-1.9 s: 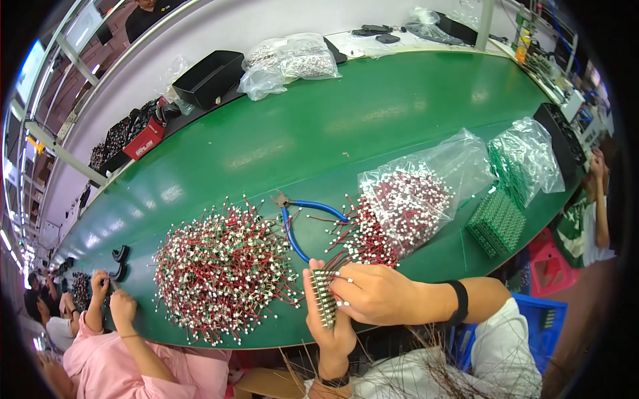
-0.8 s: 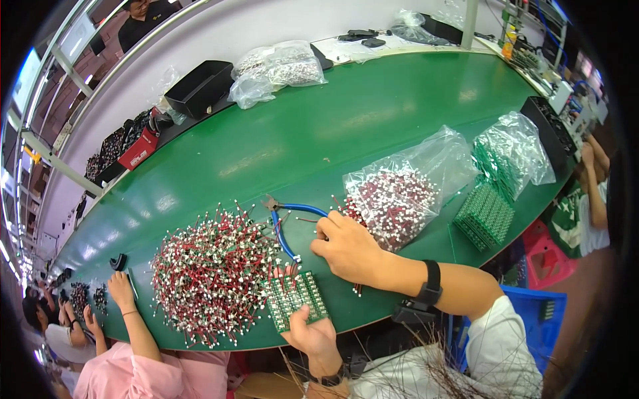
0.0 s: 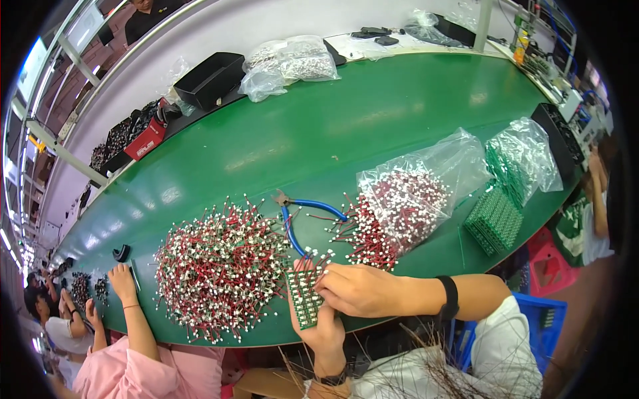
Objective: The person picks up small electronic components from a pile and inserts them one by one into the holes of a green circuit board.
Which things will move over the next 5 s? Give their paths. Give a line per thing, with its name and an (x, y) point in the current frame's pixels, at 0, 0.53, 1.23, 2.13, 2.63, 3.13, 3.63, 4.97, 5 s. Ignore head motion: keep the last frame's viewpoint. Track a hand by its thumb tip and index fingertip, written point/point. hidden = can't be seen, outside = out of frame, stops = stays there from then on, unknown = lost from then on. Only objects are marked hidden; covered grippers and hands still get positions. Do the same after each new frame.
left hand: (328, 304)/(298, 272) (331, 298)/(300, 270) (334, 310)/(294, 272) (335, 313)/(303, 270) (334, 309)/(304, 269) (336, 309)/(304, 264) (173, 287)/(158, 257) (329, 296)/(302, 269) (328, 295)/(302, 269)
right hand: (325, 296)/(324, 289) (327, 296)/(333, 286) (330, 297)/(333, 290) (337, 294)/(339, 287) (339, 293)/(337, 283) (335, 290)/(337, 281) (359, 260)/(355, 252) (329, 303)/(332, 297) (329, 301)/(330, 295)

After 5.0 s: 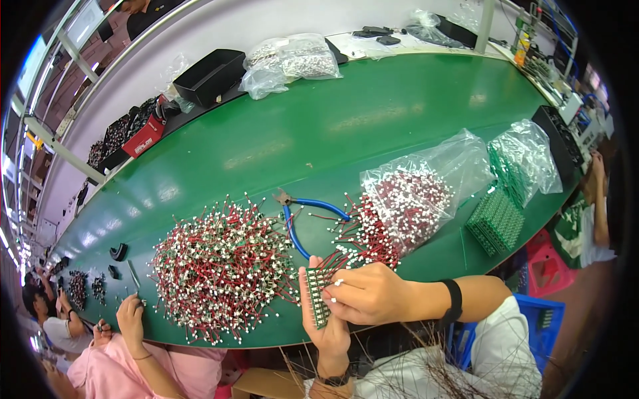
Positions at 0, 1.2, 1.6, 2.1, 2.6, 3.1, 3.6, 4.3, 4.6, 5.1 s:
green circuit board with white sockets: (318, 297) (323, 296) (303, 300) (303, 298) (309, 300) (319, 296) (322, 296) (303, 297) stops
small bunch of red wires with white connectors: (334, 289) (340, 281) (337, 275) (332, 267) (328, 290) (335, 284) (340, 286) (339, 266) (338, 257) (337, 241)
left hand: (332, 295)/(304, 268) (339, 296)/(301, 269) (317, 316)/(281, 282) (314, 313)/(282, 282) (333, 306)/(284, 276) (341, 295)/(296, 271) (342, 300)/(303, 269) (316, 314)/(287, 278) (317, 313)/(289, 282) (318, 314)/(289, 285)
right hand: (332, 301)/(334, 295) (334, 300)/(338, 291) (345, 274)/(339, 266) (341, 269)/(336, 261) (329, 300)/(329, 293) (337, 299)/(338, 292) (346, 295)/(345, 289) (340, 252)/(339, 243) (338, 251)/(338, 245) (342, 245)/(336, 239)

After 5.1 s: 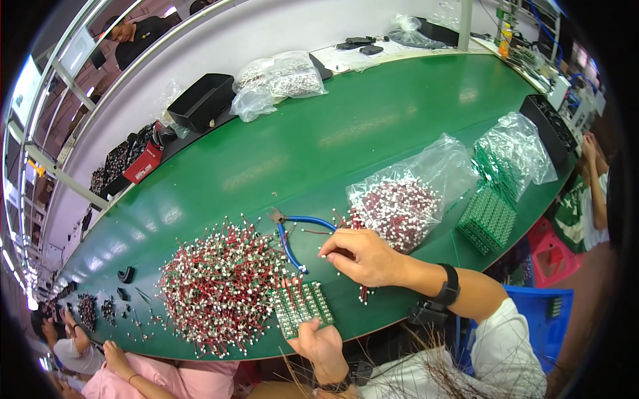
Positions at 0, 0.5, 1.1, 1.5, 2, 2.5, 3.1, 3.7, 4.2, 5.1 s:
green circuit board with white sockets: (303, 309) (302, 308) (308, 306) (308, 306) (314, 305) (300, 306) (307, 306) (314, 305) (317, 304) hidden
small bunch of red wires with white connectors: (327, 254) (325, 295) (324, 296) (327, 297) (326, 301) (323, 281) (319, 307) (327, 293) (333, 292) hidden
left hand: (315, 323)/(287, 298) (315, 320)/(293, 294) (327, 325)/(298, 286) (326, 326)/(300, 284) (333, 323)/(296, 284) (313, 327)/(280, 289) (328, 319)/(286, 288) (326, 307)/(294, 284) (335, 305)/(294, 284) unknown
right hand: (332, 257)/(326, 252) (331, 300)/(325, 296) (324, 308)/(328, 300) (326, 306)/(327, 299) (337, 307)/(334, 298) (332, 283)/(325, 279) (326, 315)/(325, 309) (326, 315)/(323, 308) (337, 313)/(337, 305) (332, 258)/(329, 249)

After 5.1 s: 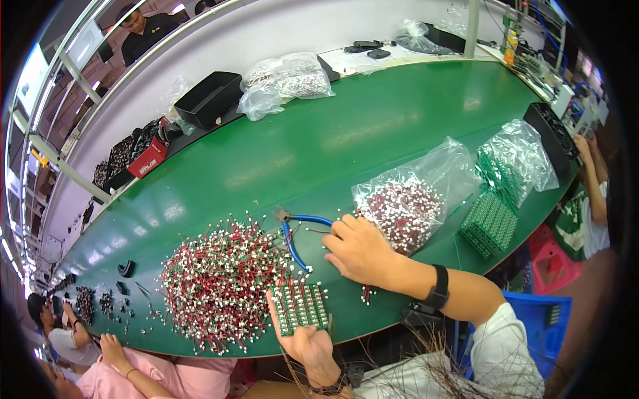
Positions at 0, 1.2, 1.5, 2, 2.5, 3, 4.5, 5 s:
right hand: (335, 258)/(332, 249) (323, 316)/(323, 309) (326, 316)/(328, 310) (326, 313)/(333, 307) (329, 316)/(324, 307) (327, 312)/(324, 307) (327, 309)/(328, 304) (333, 312)/(332, 305)

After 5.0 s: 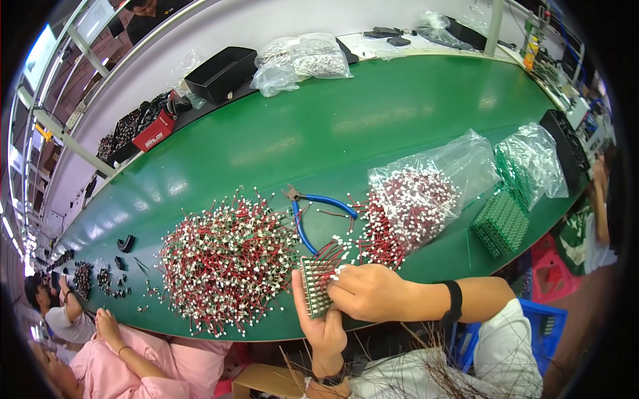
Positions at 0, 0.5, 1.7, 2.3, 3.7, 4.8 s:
green circuit board with white sockets: (318, 286) (318, 286) (303, 281) (318, 278) (322, 279) (301, 284)
small bunch of red wires with white connectors: (335, 274) (333, 271) (339, 279) (338, 267) (336, 280) (334, 261)
left hand: (336, 302)/(295, 272) (334, 307)/(292, 271) (316, 299)/(290, 271) (329, 295)/(302, 270) (336, 298)/(310, 277) (314, 305)/(270, 281)
right hand: (340, 299)/(339, 292) (342, 295)/(341, 289) (347, 277)/(344, 274) (325, 294)/(327, 290) (342, 287)/(338, 280) (343, 264)/(338, 256)

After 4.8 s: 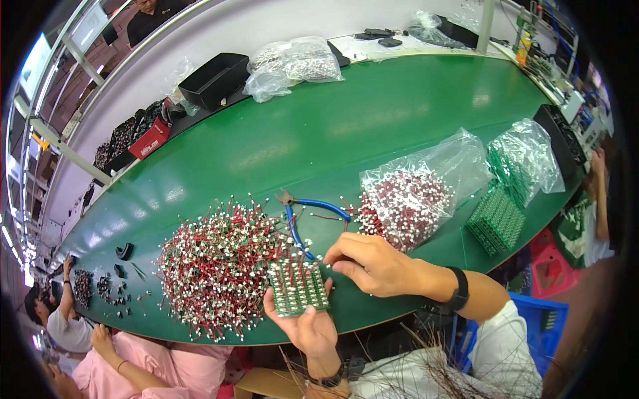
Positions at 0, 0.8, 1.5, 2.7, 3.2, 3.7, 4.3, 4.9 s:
green circuit board with white sockets: (298, 287) (312, 286) (316, 285) (264, 300) (277, 293) (262, 297) (304, 284) (309, 282)
small bunch of red wires with white connectors: (329, 264) (328, 284) (335, 275) hidden (337, 261) (338, 257) (338, 275) (327, 286)
left hand: (311, 308)/(267, 285) (328, 298)/(298, 275) (331, 298)/(301, 274) (281, 317)/(250, 296) (286, 312)/(263, 291) (274, 316)/(248, 296) (319, 300)/(297, 276) (324, 294)/(310, 277)
right hand: (338, 267)/(333, 260) (327, 302)/(326, 293) (339, 297)/(334, 290) (355, 255)/(353, 251) (343, 263)/(343, 257) (345, 256)/(341, 251) (335, 281)/(334, 274) (330, 298)/(334, 290)

